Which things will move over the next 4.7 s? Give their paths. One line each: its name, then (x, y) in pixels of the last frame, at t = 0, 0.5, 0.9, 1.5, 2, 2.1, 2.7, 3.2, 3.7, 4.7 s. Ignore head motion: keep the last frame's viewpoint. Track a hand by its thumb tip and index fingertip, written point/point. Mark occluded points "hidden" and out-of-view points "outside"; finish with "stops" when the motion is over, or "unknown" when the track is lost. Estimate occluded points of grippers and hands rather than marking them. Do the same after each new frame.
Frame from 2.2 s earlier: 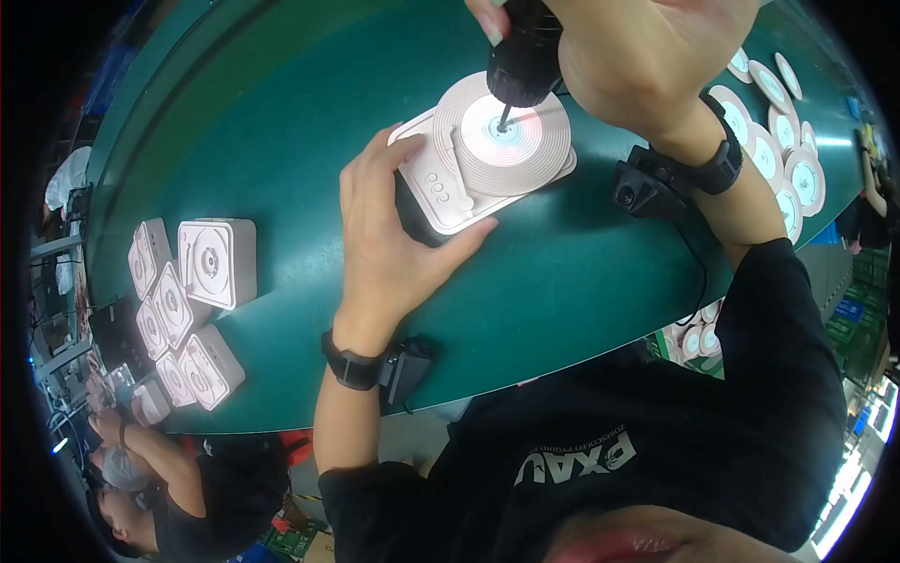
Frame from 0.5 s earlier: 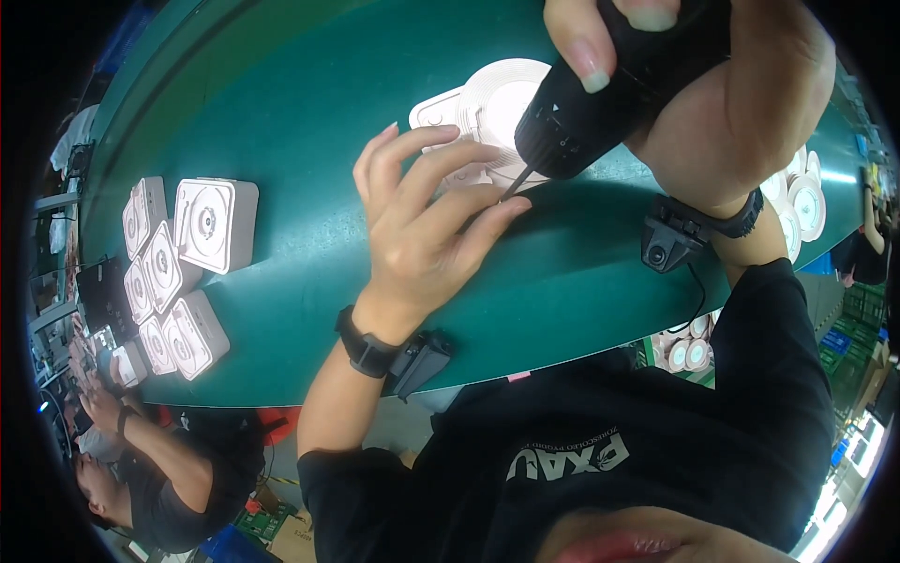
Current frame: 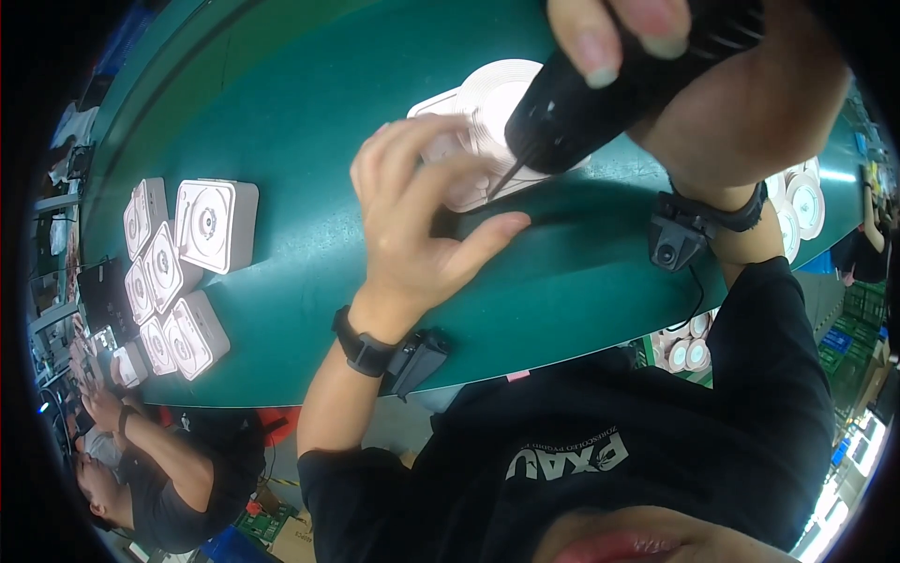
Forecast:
black electric screwdriver: hidden (624, 35) (601, 37) (580, 40) (561, 42) (562, 43) (562, 41) (555, 49) (569, 51) (564, 46)
left hand: (514, 212)/(482, 174) (472, 181)/(435, 134) stops

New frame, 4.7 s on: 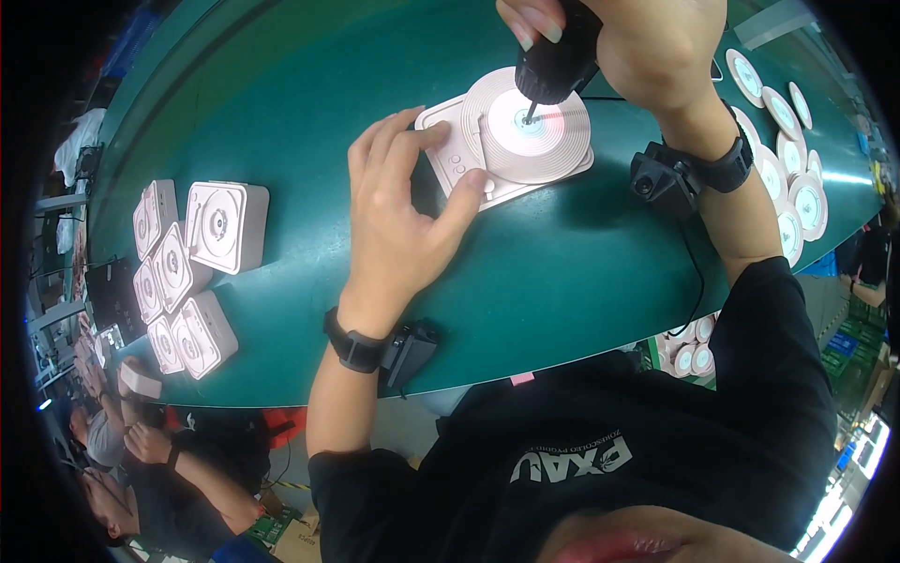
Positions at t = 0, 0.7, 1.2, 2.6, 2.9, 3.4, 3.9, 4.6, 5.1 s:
black electric screwdriver: (560, 52) (564, 50) (565, 49) (564, 5) outside outside (577, 19) outside (573, 6)
left hand: (475, 180)/(440, 139) (474, 181)/(439, 139) (474, 181)/(438, 139) (501, 202)/(461, 134) (501, 209)/(460, 133) (498, 211)/(464, 137) (501, 214)/(467, 139) (508, 232)/(463, 133) (505, 230)/(457, 135)

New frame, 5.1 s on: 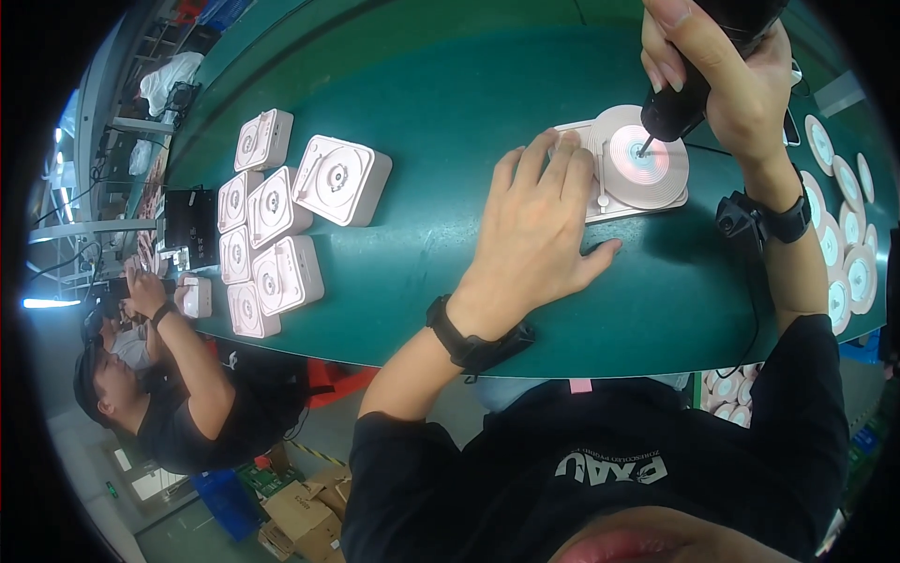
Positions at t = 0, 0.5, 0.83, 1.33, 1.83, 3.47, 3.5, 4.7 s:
black electric screwdriver: (700, 70) (701, 84) (702, 91) (691, 97) (685, 101) (671, 100) (678, 106) (689, 104)
left hand: (604, 239)/(584, 147) (602, 240)/(590, 153) (604, 225)/(593, 152) (597, 223)/(603, 144) (601, 224)/(593, 138) (605, 226)/(594, 144) stops
right hand: (647, 0)/outside (709, 27)/outside (766, 59)/(757, 36) (646, 5)/(672, 5) (645, 6)/(670, 16) outside/(621, 2) (603, 1)/(621, 5) (706, 20)/outside

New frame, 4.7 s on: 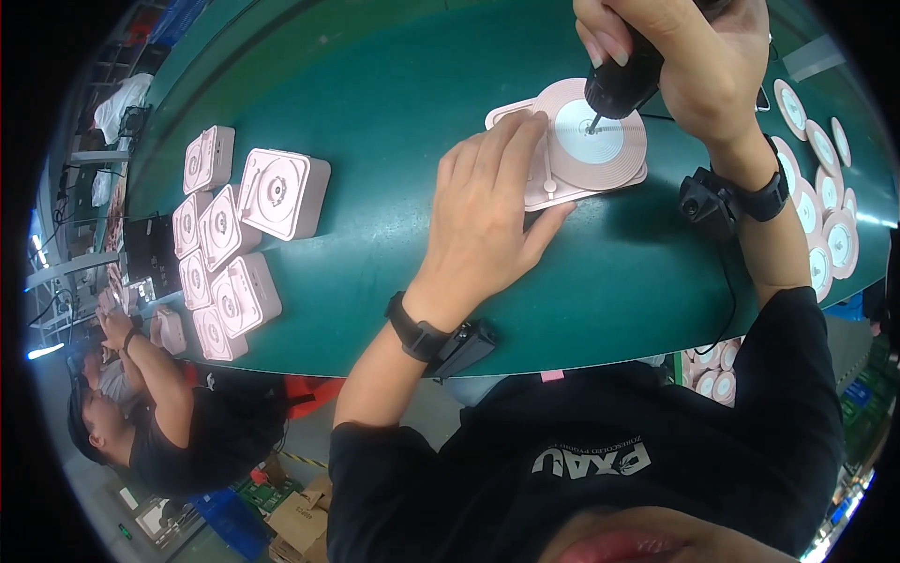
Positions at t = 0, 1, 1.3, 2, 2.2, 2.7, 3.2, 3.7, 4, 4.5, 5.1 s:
black electric screwdriver: (633, 68) (629, 70) (641, 67) (644, 71) (649, 62) (664, 64) (678, 67) (682, 66) (639, 62) (567, 68) (619, 97)
pink mini record player with disc: (570, 146) (568, 145) (570, 147) (572, 145) (569, 146) (571, 153) (574, 155) (573, 153) (573, 148) (543, 207) (553, 204)
left hand: (561, 203)/(538, 120) (560, 202)/(537, 121) (557, 205)/(527, 116) (560, 208)/(527, 113) (556, 210)/(515, 106) (558, 213)/(524, 96) (571, 214)/(547, 106) (582, 200)/(547, 99) (581, 193)/(541, 90) (517, 265)/(521, 139) (530, 261)/(517, 111)

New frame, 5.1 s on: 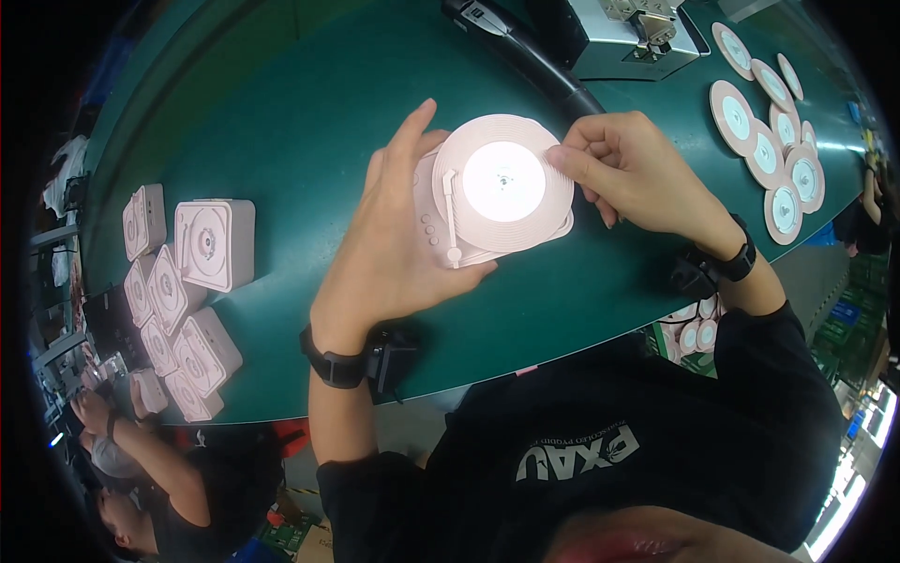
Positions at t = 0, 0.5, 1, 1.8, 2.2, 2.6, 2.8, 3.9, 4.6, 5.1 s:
pink mini record player with disc: (489, 194) (487, 195) (451, 278) (236, 16) stops
pink record player base: (214, 243) (214, 243) (214, 243) (219, 252) (270, 225) (487, 226) (497, 224) (503, 226) (520, 240) (501, 219)
pink disc with white label: (733, 117) (733, 117) (733, 117) (739, 94) (779, 51) (571, 179) (543, 212) (538, 207) (539, 219) (525, 196)
pink disc with white label: (783, 213) (783, 213) (783, 213) (783, 213) (783, 213) (783, 213) (783, 213) (783, 213) (775, 205) (774, 233)
left hand: (476, 260)/(430, 104) (476, 262)/(435, 106) (205, 451)/(161, 312) (242, 166)/(183, 150) (248, 200)/(212, 203) (447, 197)/(423, 144) (447, 199)/(444, 161) (445, 204)/(450, 170) (542, 261)/(518, 173) (540, 251)/(505, 155)
right hand: (551, 159)/(567, 179) (552, 164)/(570, 187) (709, 54)/(710, 54) (717, 104)/(746, 69) (741, 76)/(774, 30) (581, 243)/(564, 147) (554, 265)/(537, 189) (574, 272)/(581, 207) (763, 196)/(796, 188) (776, 219)/(795, 214)

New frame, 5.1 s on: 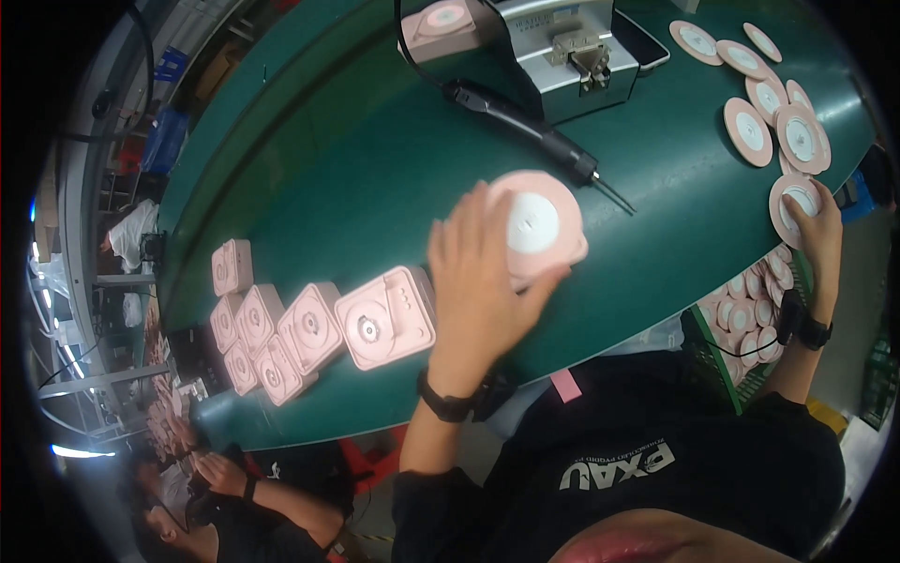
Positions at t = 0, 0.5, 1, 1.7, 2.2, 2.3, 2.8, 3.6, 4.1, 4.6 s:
pink record player base: (517, 246) (378, 174) stops
pink record player base: (387, 317) (391, 318) (589, 253) (594, 255) (598, 253) (595, 250) (597, 248) (574, 236) stops
pink record player base: (312, 327) (312, 327) (312, 327) (312, 327) (312, 327) (312, 327) (312, 327) (371, 316) (458, 325) (463, 334)
pink disc with white label: (530, 224) (378, 155) stops
pink disc with white label: (796, 210) (743, 211) (638, 213) (610, 247) (609, 241) (606, 238) (604, 230) (599, 221) stops
pink disc with white label: (748, 131) (748, 131) (748, 131) (748, 131) (748, 131) (748, 131) (725, 147) (717, 173) (502, 312) (466, 314)
left hand: (552, 267)/(505, 194) (397, 358)/(343, 292) (558, 305)/(527, 204) (602, 298)/(555, 184) (599, 298)/(550, 184) (598, 297)/(548, 182) (584, 291)/(546, 185) (372, 317)/(321, 280) (499, 329)/(416, 276) (502, 334)/(405, 286)
right hand: (790, 192)/(808, 181) (754, 201)/(737, 191) (653, 233)/(627, 208) (626, 304)/(593, 211) (645, 303)/(638, 212) (705, 267)/(704, 203) (724, 176)/(729, 124) (701, 211)/(714, 155) (540, 330)/(496, 265) (518, 335)/(487, 289)

